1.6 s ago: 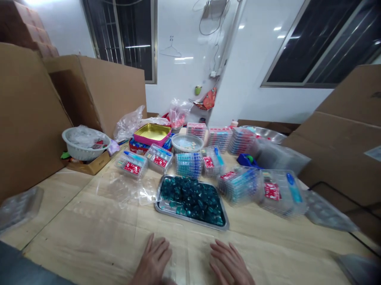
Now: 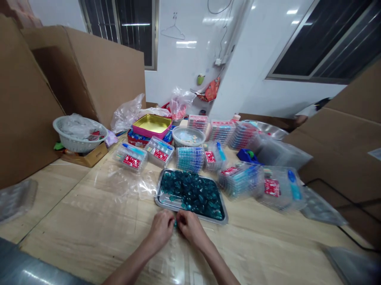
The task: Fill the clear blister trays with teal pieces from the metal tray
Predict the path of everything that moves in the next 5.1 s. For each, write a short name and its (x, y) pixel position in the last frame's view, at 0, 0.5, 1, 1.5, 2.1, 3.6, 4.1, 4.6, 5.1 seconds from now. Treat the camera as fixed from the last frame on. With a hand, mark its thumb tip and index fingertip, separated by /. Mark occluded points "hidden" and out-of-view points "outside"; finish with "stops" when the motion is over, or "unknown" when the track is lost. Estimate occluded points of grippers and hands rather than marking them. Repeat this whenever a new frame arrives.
teal square piece: hidden hidden hidden (189, 211) (176, 227) (171, 232) stops
teal square piece: hidden hidden hidden hidden hidden hidden (182, 224) (176, 236) (174, 240)
left hand: (172, 220)/(176, 224) (171, 217)/(174, 221) (166, 216)/(173, 217) (168, 226)/(173, 221) (174, 223)/(175, 222) (168, 228)/(172, 232) (174, 231)/(176, 235) (177, 239)/(177, 236) (173, 238)/(169, 241)
right hand: (182, 222)/(176, 224) (174, 197)/(171, 198) (180, 228)/(175, 229) (188, 212)/(184, 210) (178, 230)/(178, 227) (198, 212)/(194, 211) (186, 224)/(186, 225) (178, 239)/(176, 229) (175, 238)/(177, 236)

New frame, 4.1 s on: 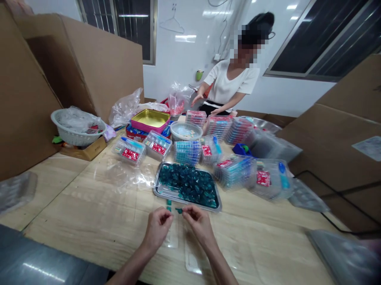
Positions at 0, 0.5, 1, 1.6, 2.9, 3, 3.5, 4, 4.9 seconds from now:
clear blister tray: (163, 224) (163, 224) (163, 224) (163, 224) (163, 224) (163, 224) (152, 220) (148, 218) (148, 218)
teal square piece: (169, 209) (169, 209) (169, 209) (169, 209) (169, 209) (169, 209) (161, 209) stops
teal square piece: (169, 218) (169, 218) (169, 218) (169, 218) (169, 218) (169, 218) (159, 217) stops
teal square piece: (179, 211) (174, 220) (172, 224) (167, 228) (168, 227) (168, 227) (157, 225) (154, 225) (154, 225)
teal square piece: hidden hidden hidden hidden (169, 237) (169, 238) (160, 237) (151, 235) (151, 235)
teal square piece: hidden hidden hidden hidden hidden hidden hidden (199, 213) (209, 219)
left hand: (172, 216)/(174, 220) (174, 222)/(175, 220) (171, 222)/(167, 225) (161, 223)/(164, 227) (164, 235)/(169, 240) (164, 235)/(169, 243) (156, 228)/(159, 233) (196, 214)/(196, 215) (208, 222)/(205, 221)
right hand: (183, 210)/(182, 211) (175, 223)/(174, 215) (173, 222)/(175, 220) (175, 222)/(171, 226) (176, 239)/(170, 238) (177, 236)/(170, 237) (198, 196)/(193, 195) (202, 216)/(197, 212) (213, 220)/(213, 218)

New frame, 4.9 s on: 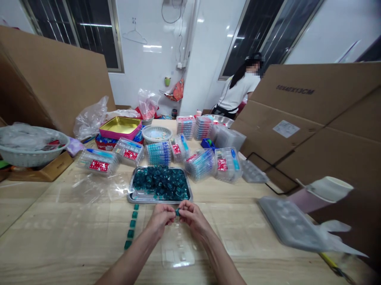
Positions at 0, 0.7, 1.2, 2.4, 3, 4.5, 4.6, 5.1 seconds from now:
clear blister tray: (178, 237) (176, 237) (154, 239) (151, 235) stops
teal square piece: (177, 212) (175, 213) (158, 216) (155, 211) stops
teal square piece: hidden hidden hidden hidden hidden (162, 210) (160, 214) (157, 224)
left hand: (177, 215)/(175, 214) (171, 214)/(172, 216) (150, 215)/(155, 217) (158, 220)/(156, 215) (157, 218)/(159, 217) (163, 213)/(163, 220) (162, 214)/(162, 219) (158, 223)/(156, 223)
right hand: (179, 211)/(180, 210) (181, 213)/(178, 213) (168, 209)/(163, 212) (158, 223)/(163, 222) (158, 215)/(159, 217) (166, 212)/(162, 206) (162, 218)/(158, 211) (157, 227)/(159, 221)

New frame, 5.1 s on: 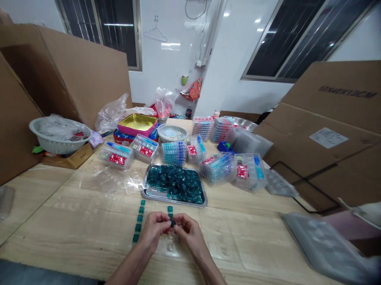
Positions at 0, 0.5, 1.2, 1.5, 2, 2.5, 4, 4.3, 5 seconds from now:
clear blister tray: (166, 232) (166, 232) (166, 232) (166, 232) (166, 232) (166, 232) (166, 232) (166, 232) (158, 229)
clear blister tray: (253, 244) (253, 244) (253, 244) (253, 244) (253, 244) (253, 244) (253, 244) (253, 244) (196, 240)
teal square piece: (171, 216) (171, 216) (171, 216) (171, 216) (171, 216) (171, 216) (171, 216) (171, 216) (163, 215)
teal square piece: (173, 223) (171, 224) (170, 225) (170, 226) (169, 226) (169, 226) (169, 226) (169, 226) (162, 224)
teal square piece: hidden hidden hidden hidden (180, 205) (171, 233) (151, 227) stops
left hand: (173, 223)/(170, 221) (166, 223)/(169, 225) (168, 226)/(174, 232) (168, 224)/(172, 229) (169, 218)/(171, 217) (169, 230)/(169, 230) (169, 247)/(171, 247) (165, 242)/(170, 251) (184, 263)/(187, 230)
right hand: (172, 226)/(173, 220) (175, 222)/(176, 221) (182, 216)/(177, 217) (188, 199)/(185, 202) (181, 203)/(182, 209) (173, 228)/(176, 236) (175, 245)/(174, 251) (177, 244)/(172, 247) (193, 230)/(188, 224)

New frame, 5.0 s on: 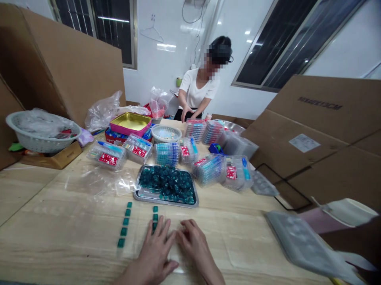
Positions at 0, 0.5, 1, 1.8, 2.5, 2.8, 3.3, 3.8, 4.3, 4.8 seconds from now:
clear blister tray: (150, 231) (137, 227) stops
clear blister tray: (188, 241) (172, 240) stops
teal square piece: (155, 209) (146, 206) stops
teal square piece: (155, 217) (145, 214) stops
teal square piece: (154, 226) (143, 222) stops
teal square piece: hidden hidden (174, 222) (171, 225) (174, 212) (174, 216) stops
teal square piece: hidden hidden hidden hidden hidden hidden (173, 206) (175, 213) (175, 216) (177, 225)
left hand: (175, 265)/(179, 232) (163, 245)/(165, 226) (177, 213)/(174, 214) (174, 231)/(171, 224) (172, 212)/(174, 217) (170, 214)/(172, 218) (173, 209)/(171, 206) (173, 213)/(173, 211) (173, 220)/(172, 216) (173, 225)/(176, 225)
right hand: (184, 231)/(180, 225) (187, 202)/(184, 203) (172, 214)/(175, 219) (174, 229)/(175, 225) (176, 212)/(175, 216) (180, 202)/(175, 200) (172, 210)/(175, 208) (176, 216)/(179, 215) (175, 221)/(180, 219) (180, 226)/(180, 226)

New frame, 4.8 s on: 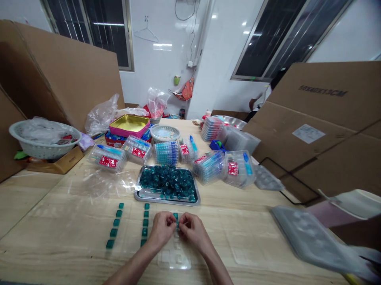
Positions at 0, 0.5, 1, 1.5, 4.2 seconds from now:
teal square piece: hidden hidden (188, 203) (179, 230) hidden
left hand: (175, 223)/(178, 224) (172, 222)/(177, 227) (172, 218)/(176, 221) (176, 232)/(178, 235) unknown
right hand: (181, 225)/(181, 225) (190, 202)/(189, 201) (191, 203)/(189, 201) (180, 232)/(181, 231) unknown

